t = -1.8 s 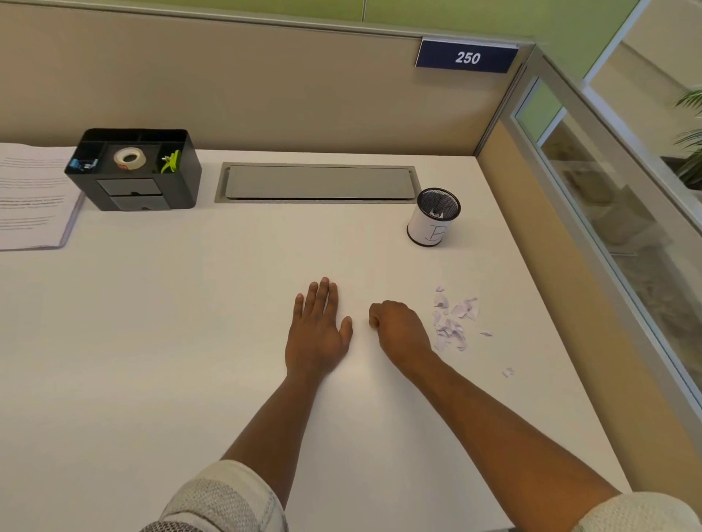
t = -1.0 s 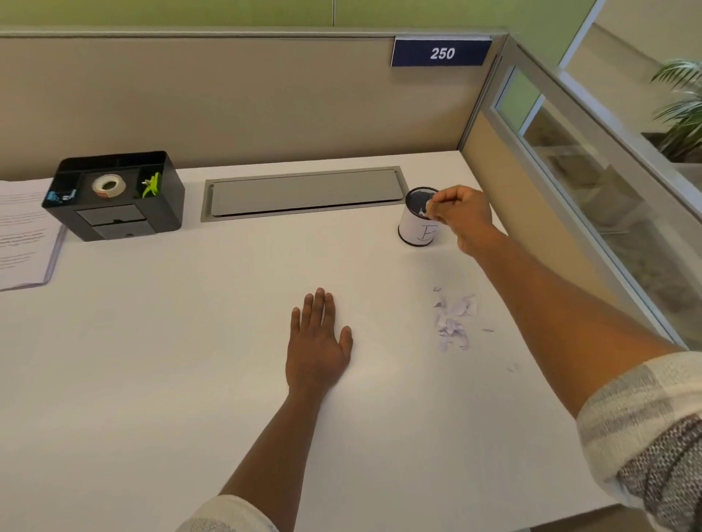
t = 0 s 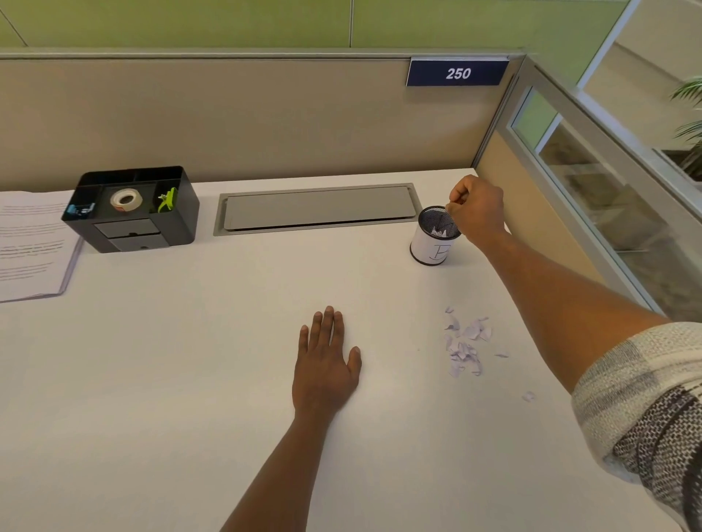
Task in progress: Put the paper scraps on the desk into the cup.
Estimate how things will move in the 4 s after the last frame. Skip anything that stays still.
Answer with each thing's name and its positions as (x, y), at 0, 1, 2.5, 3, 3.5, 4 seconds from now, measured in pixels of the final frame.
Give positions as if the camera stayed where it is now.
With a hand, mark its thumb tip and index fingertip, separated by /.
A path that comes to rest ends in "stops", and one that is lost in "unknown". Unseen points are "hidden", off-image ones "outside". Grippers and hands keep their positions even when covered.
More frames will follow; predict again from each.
small bunch of white paper scraps: (453, 322) (453, 322) hidden (448, 221) (442, 211) hidden
right hand: (460, 212)/(451, 206) (467, 274)/(458, 271) (423, 332)/(413, 330) (453, 218)/(444, 216) (459, 214)/(440, 210) (453, 256)/(443, 252)

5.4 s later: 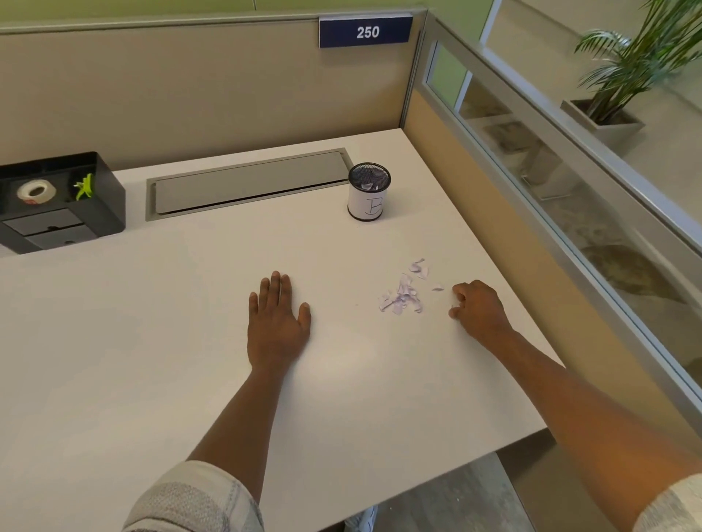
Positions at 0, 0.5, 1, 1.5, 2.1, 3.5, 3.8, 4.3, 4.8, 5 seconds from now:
small bunch of white paper scraps: (418, 268) (416, 265) (391, 265) (386, 270) (380, 167) hidden hidden hidden hidden hidden
small bunch of white paper scraps: (406, 289) (406, 289) (406, 289) (406, 289) (406, 289) (406, 289) (406, 289) (390, 285) (385, 281) (383, 280)
right hand: (454, 312)/(461, 307) (428, 277)/(421, 263) (391, 272)/(388, 266) (396, 273)/(385, 273) (385, 169)/(379, 164) (360, 302)/(352, 295) (366, 311)/(354, 313) (394, 290)/(382, 283) (391, 301)/(383, 304) (389, 280)/(379, 282)

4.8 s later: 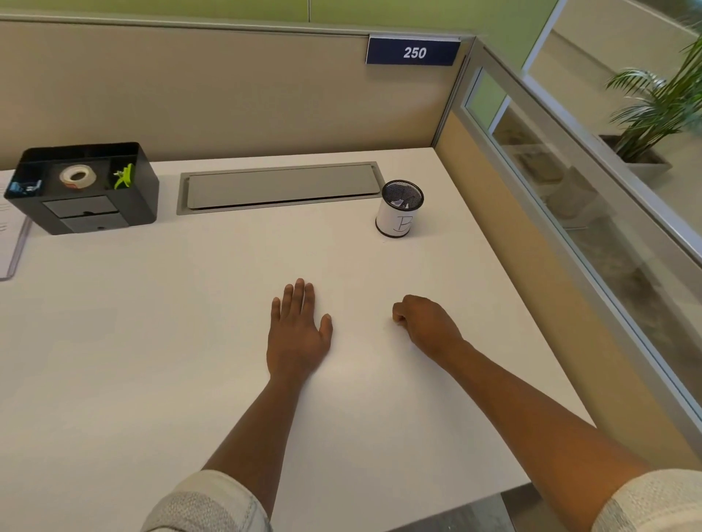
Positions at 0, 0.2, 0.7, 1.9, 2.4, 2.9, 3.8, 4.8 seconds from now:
small bunch of white paper scraps: (411, 302) (410, 301) (414, 193) hidden hidden hidden hidden hidden
small bunch of white paper scraps: (432, 324) (432, 324) (432, 324) (431, 328) (416, 321) (412, 283) (408, 185) hidden
right hand: (414, 322)/(405, 324) (414, 301)/(404, 301) (417, 195)/(411, 191) (434, 344)/(424, 314) (422, 323)/(420, 327) (424, 285)/(412, 284) (411, 193)/(405, 184) (415, 321)/(390, 303)

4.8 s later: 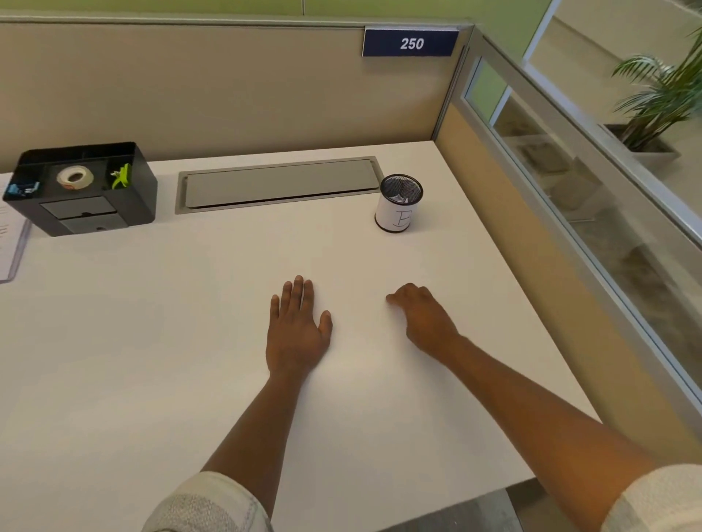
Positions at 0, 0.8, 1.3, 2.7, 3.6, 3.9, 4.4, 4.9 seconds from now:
small bunch of white paper scraps: hidden (379, 309) (367, 294) (412, 182) hidden hidden hidden hidden
right hand: (416, 316)/(390, 299) (386, 317)/(382, 309) (374, 299)/(370, 296) (413, 189)/(412, 181) (393, 231)/(381, 228) (400, 255)/(389, 236) (390, 268)/(377, 257) (390, 304)/(375, 303)

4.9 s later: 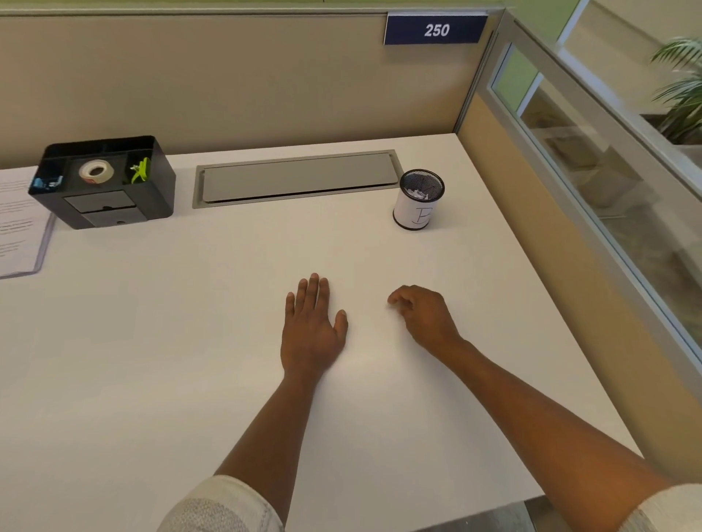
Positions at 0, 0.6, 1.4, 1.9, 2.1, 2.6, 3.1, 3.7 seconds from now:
right hand: (407, 305)/(392, 304) (398, 309)/(385, 306) (396, 309)/(392, 315) (414, 260)/(408, 263) (427, 214)/(420, 216) (440, 162)/(434, 170) (441, 162)/(434, 165) (452, 167)/(438, 165)

